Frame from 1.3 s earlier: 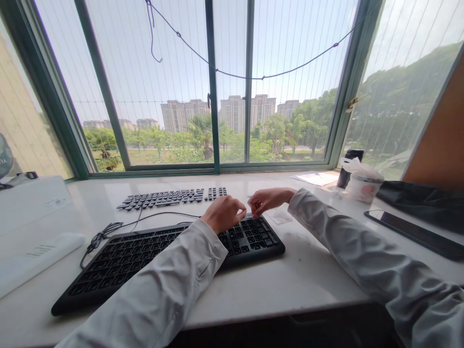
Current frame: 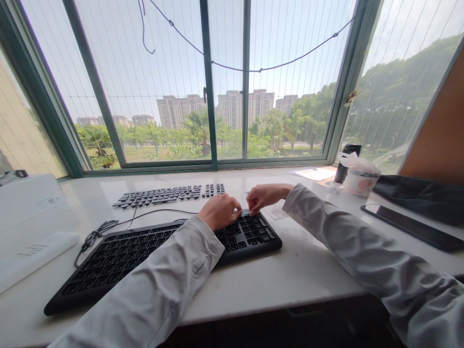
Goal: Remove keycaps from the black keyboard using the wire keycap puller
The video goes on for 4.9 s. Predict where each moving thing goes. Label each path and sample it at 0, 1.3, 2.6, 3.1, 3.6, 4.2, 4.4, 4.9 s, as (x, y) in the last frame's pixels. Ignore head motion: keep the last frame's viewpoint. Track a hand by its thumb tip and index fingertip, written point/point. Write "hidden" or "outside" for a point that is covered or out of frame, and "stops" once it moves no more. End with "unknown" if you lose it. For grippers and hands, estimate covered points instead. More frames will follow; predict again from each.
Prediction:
black-handled wire keycap puller: hidden (305, 178) (264, 184) (262, 186) (267, 186) (268, 187) (266, 187) (261, 185)
left hand: (241, 211)/(241, 213) (242, 212)/(240, 212) (245, 214)/(242, 214) (246, 214)/(245, 215) (248, 214)/(246, 215) (248, 215)/(247, 215) (248, 215)/(248, 215) (253, 213)/(251, 213)
right hand: (252, 215)/(253, 211) (300, 182)/(305, 181) (255, 179)/(258, 184) (252, 180)/(256, 187) (254, 179)/(260, 187) (255, 180)/(264, 194) (254, 180)/(263, 193) (249, 180)/(255, 192)

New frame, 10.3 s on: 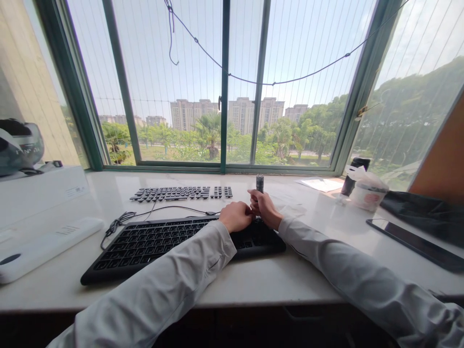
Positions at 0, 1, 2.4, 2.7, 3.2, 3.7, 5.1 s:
black-handled wire keycap puller: (260, 189) (264, 188) (260, 189) (264, 188) (270, 188) hidden (260, 188)
right hand: (247, 191)/(259, 200) (252, 190)/(261, 198) (249, 191)/(259, 198) (252, 190)/(263, 199) (258, 190)/(268, 200) unknown

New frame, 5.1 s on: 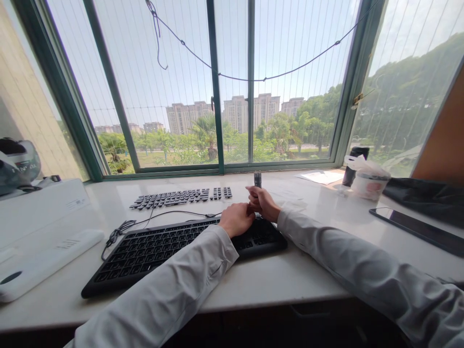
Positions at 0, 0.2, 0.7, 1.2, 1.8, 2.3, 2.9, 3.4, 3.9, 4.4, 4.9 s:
black-handled wire keycap puller: (258, 186) (254, 184) (249, 186) (246, 186) (244, 187) (249, 181) (246, 181) (258, 185) (262, 195) (259, 199) (261, 200)
left hand: (254, 215)/(252, 215) (252, 215)/(249, 216) (251, 214)/(247, 214) (247, 210)/(244, 211) (243, 207)/(240, 207) (241, 188)/(241, 188) (236, 179)/(234, 183) (255, 198)/(251, 199) (249, 193)/(250, 202) (248, 200)/(249, 204) (249, 202)/(250, 206)
right hand: (247, 188)/(259, 196) (244, 188)/(256, 195) (241, 192)/(254, 196) (239, 192)/(252, 196) (238, 195)/(250, 198) (243, 192)/(249, 192) (269, 181)/(263, 176) (265, 171)/(258, 171) (263, 180)/(262, 186) (257, 186)/(256, 192) (260, 188)/(258, 196)

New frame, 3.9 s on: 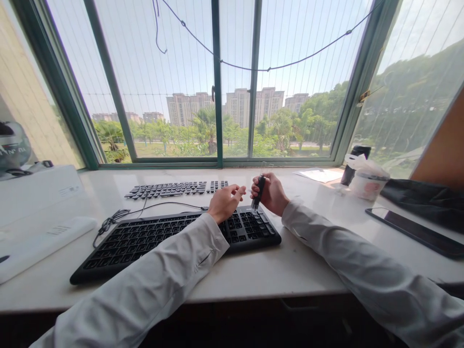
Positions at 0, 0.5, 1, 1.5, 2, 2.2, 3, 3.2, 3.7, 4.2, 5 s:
left hand: (246, 187)/(246, 196) (245, 194)/(245, 199) (245, 196)/(246, 200) (246, 197)/(247, 200) stops
right hand: (261, 174)/(259, 181) (254, 180)/(252, 186) (257, 183)/(255, 190) (262, 187)/(259, 196) (264, 185)/(261, 193) (261, 185)/(257, 192) (261, 180)/(259, 189) (260, 182)/(258, 188) (257, 181)/(256, 190) (255, 180)/(255, 189) (258, 179)/(259, 186)

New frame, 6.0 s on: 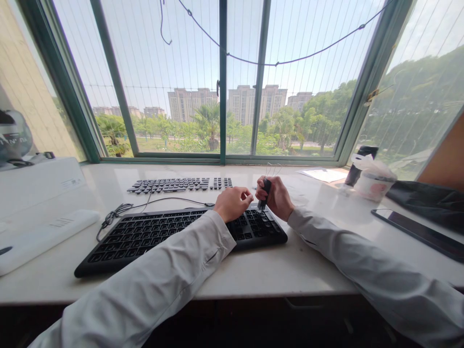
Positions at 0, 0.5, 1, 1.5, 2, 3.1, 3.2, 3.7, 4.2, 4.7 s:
right hand: (267, 174)/(266, 184) (265, 177)/(262, 186) (263, 178)/(263, 186) (265, 180)/(265, 189) (270, 187)/(268, 195) (254, 193)/(263, 192) (257, 187)/(264, 194) stops

